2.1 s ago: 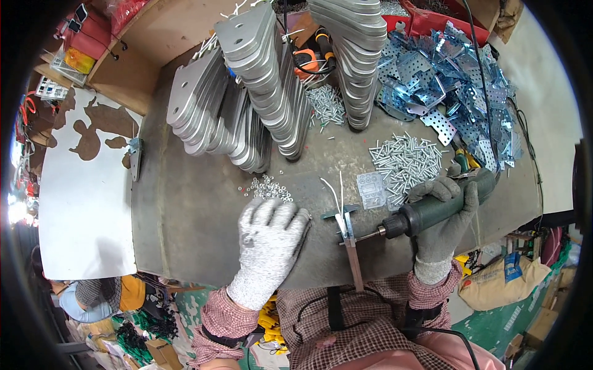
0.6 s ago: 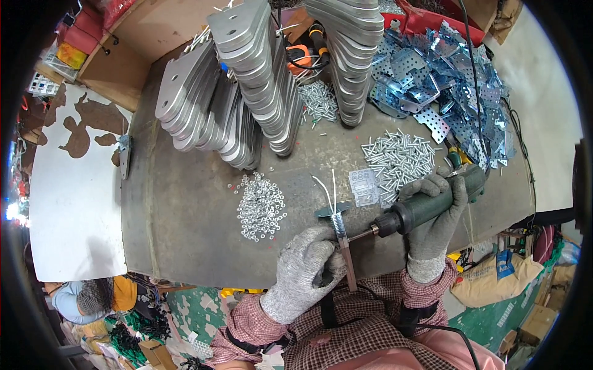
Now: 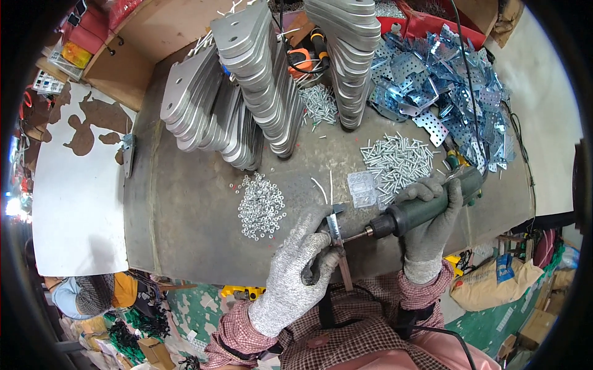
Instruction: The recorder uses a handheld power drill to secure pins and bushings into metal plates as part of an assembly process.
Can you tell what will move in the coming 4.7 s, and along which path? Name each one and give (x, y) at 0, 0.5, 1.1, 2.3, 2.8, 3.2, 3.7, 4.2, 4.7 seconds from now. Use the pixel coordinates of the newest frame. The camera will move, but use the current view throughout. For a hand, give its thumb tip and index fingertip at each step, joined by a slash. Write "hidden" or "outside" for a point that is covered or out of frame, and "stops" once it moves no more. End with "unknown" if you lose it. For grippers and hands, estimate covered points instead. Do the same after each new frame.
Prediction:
left hand: (335, 256)/(330, 239) (342, 252)/(335, 237) (328, 259)/(314, 242) (336, 268)/(316, 230) (290, 224)/(288, 217) (325, 257)/(319, 253) (328, 250)/(319, 241) (324, 250)/(334, 243) (321, 255)/(328, 249)
right hand: (458, 184)/(445, 178) (454, 182)/(443, 180) (448, 178)/(432, 164) (449, 180)/(433, 167) (447, 180)/(431, 166) (449, 181)/(436, 173) (449, 179)/(439, 175) (458, 190)/(443, 186) (454, 194)/(436, 182)

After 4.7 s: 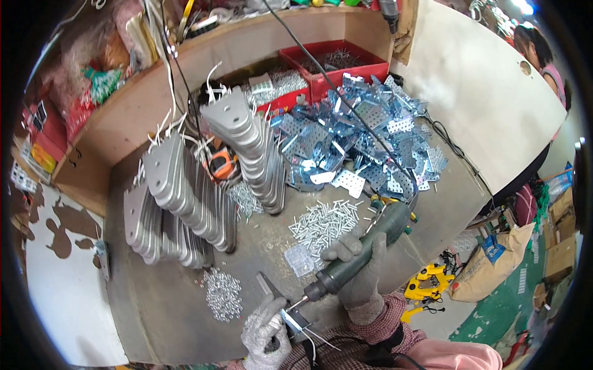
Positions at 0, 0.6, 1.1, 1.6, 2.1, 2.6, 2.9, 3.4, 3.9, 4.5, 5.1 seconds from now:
dark green power drill: (357, 257) (425, 172) (459, 190) stops
grey metal plate with blue brackets and wires: (282, 307) (300, 308) (317, 297) (323, 312) (299, 304) (145, 273) (97, 249) (106, 247) (99, 266) stops
grey triangular metal plate with wires: (135, 208) (135, 208) (135, 208) (135, 208) (135, 208) (135, 208) (135, 208) (135, 208) (212, 267) (294, 307) (302, 297)
left hand: (279, 320)/(281, 315) (296, 326)/(298, 302) (329, 322)/(296, 292) (321, 335)/(302, 309) (312, 332)/(294, 303) (161, 296)/(142, 281) (105, 255)/(93, 256) (114, 266)/(99, 264) (151, 194)/(124, 181) (310, 320)/(286, 275) (315, 315)/(296, 269)
right hand: (382, 234)/(360, 231) (430, 208)/(442, 171) (331, 338)/(318, 270) (320, 349)/(304, 306) (389, 250)/(384, 224) (439, 180)/(441, 155) (393, 198)/(390, 189) (350, 226)/(347, 216) (343, 238)/(341, 230) (324, 167)/(319, 157) (336, 302)/(313, 295)

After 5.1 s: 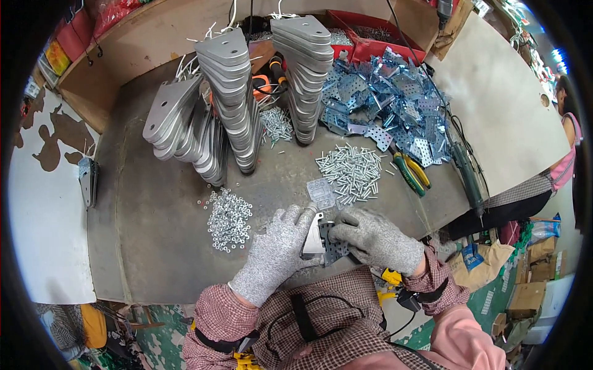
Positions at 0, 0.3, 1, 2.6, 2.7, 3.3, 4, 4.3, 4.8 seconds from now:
grey triangular metal plate with wires: (311, 239) (313, 238) (316, 240) (316, 235) (315, 234) (380, 229) (345, 225) (320, 256) (323, 257)
blue perforated metal bracket: (335, 243) (346, 237) (338, 231) (336, 216) (334, 217) (378, 215) (341, 204) (312, 217) (311, 217)
blue perforated metal bracket: hidden hidden hidden hidden hidden hidden (292, 241) (307, 230) (304, 234)
left hand: (320, 261)/(313, 206) (324, 266)/(312, 205) (331, 262)/(318, 210) (325, 253)/(319, 197) (323, 253)/(317, 197) (351, 128)/(357, 102) (284, 243)/(275, 227) (294, 239)/(284, 225) (289, 235)/(279, 226)
right hand: (348, 248)/(329, 235) (361, 246)/(349, 237) (344, 194)/(337, 183) (338, 260)/(325, 241) (338, 262)/(324, 240) (378, 236)/(387, 211) (345, 246)/(352, 202) (327, 263)/(316, 220) (331, 264)/(318, 225)

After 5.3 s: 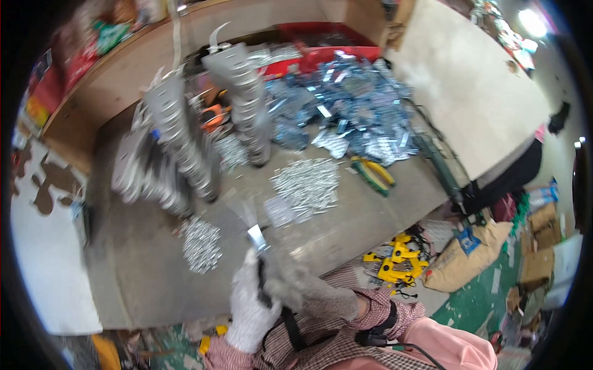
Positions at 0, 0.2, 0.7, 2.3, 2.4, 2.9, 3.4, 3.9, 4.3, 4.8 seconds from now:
dark green power drill: (438, 167) (438, 167) (432, 165) (345, 204) stops
grey triangular metal plate with wires: (265, 262) (271, 261) (269, 264) (278, 253) stops
blue perforated metal bracket: (258, 238) (264, 241) (259, 245) (269, 238) stops
left hand: (284, 278)/(259, 245) (291, 283)/(260, 248) (278, 285)/(247, 254) (291, 282)/(262, 242) (259, 264)/(239, 238) (222, 246)/(216, 235) (263, 262)/(258, 261) (289, 270)/(270, 260) (276, 263)/(265, 261) (269, 269)/(267, 255)
right hand: (281, 284)/(272, 269) (274, 300)/(267, 252) (401, 175)/(407, 157) (373, 179)/(359, 173) (373, 178)/(360, 171) (371, 177)/(358, 173) (367, 176)/(355, 172) (366, 176)/(356, 176) (363, 176)/(351, 171) (363, 177)/(349, 173)

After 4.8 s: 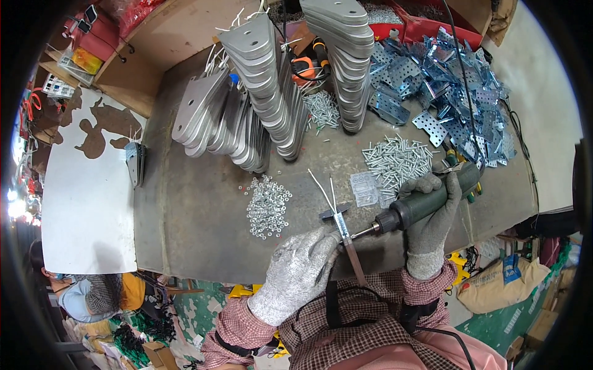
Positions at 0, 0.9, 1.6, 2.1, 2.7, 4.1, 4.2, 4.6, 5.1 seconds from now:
grey triangular metal plate with wires: (348, 242) (346, 243) (346, 243) (346, 243) (347, 244) (342, 244) (342, 245) (333, 236) (331, 233)
blue perforated metal bracket: (342, 222) (339, 222) (338, 223) (338, 222) (340, 225) (335, 225) (334, 226) (341, 254) (340, 251)
left hand: (332, 252)/(334, 238) (334, 252)/(332, 239) (329, 255)/(331, 238) (330, 256)/(330, 241) (344, 252)/(339, 241) (335, 251)/(325, 241) (336, 253)/(327, 242) (321, 268)/(332, 256) (289, 232)/(288, 219)

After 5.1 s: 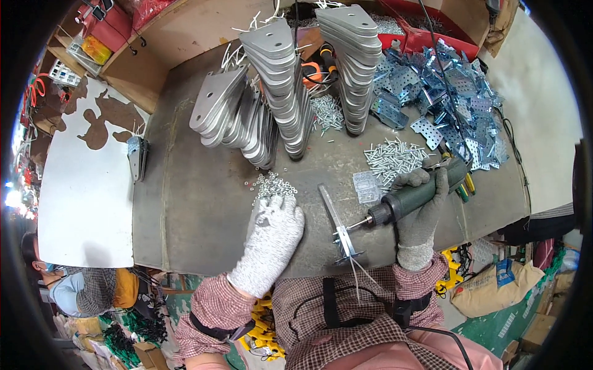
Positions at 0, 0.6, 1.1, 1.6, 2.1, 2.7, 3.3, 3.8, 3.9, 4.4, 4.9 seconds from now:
dark green power drill: (416, 195) (418, 197) (423, 193) (420, 196) (475, 177) hidden hidden (510, 188) stops
grey triangular metal plate with wires: (337, 227) (339, 226) (342, 222) (340, 226) (339, 242) (198, 185) (128, 154) stops
grey triangular metal plate with wires: (211, 97) (211, 97) (211, 97) (211, 97) (211, 97) (211, 97) (211, 97) (215, 88) (216, 109) (347, 231) (353, 226)
blue perforated metal bracket: (346, 243) (348, 243) (352, 236) (353, 243) (352, 257) (201, 170) (125, 148) stops
blue perforated metal bracket: hidden hidden hidden hidden hidden hidden hidden (335, 233) (346, 234) (364, 232) (374, 221)
left hand: (294, 227)/(293, 215) (332, 244)/(329, 239) (340, 239)/(337, 231) (332, 241)/(342, 231) (328, 247)/(343, 233) (227, 208)/(207, 176) (146, 153)/(128, 154) (234, 94)/(207, 75) (243, 127)/(216, 79) (356, 265)/(356, 198) (366, 254)/(360, 194)
right hand: (445, 172)/(430, 164) (444, 174)/(432, 171) (447, 171)/(435, 171) (438, 182)/(423, 181) (480, 182)/(466, 157) (491, 149)/(501, 136) (481, 143)/(484, 131) (345, 255)/(341, 241) (364, 250)/(359, 237) (381, 249)/(373, 238) (373, 151)/(370, 139)

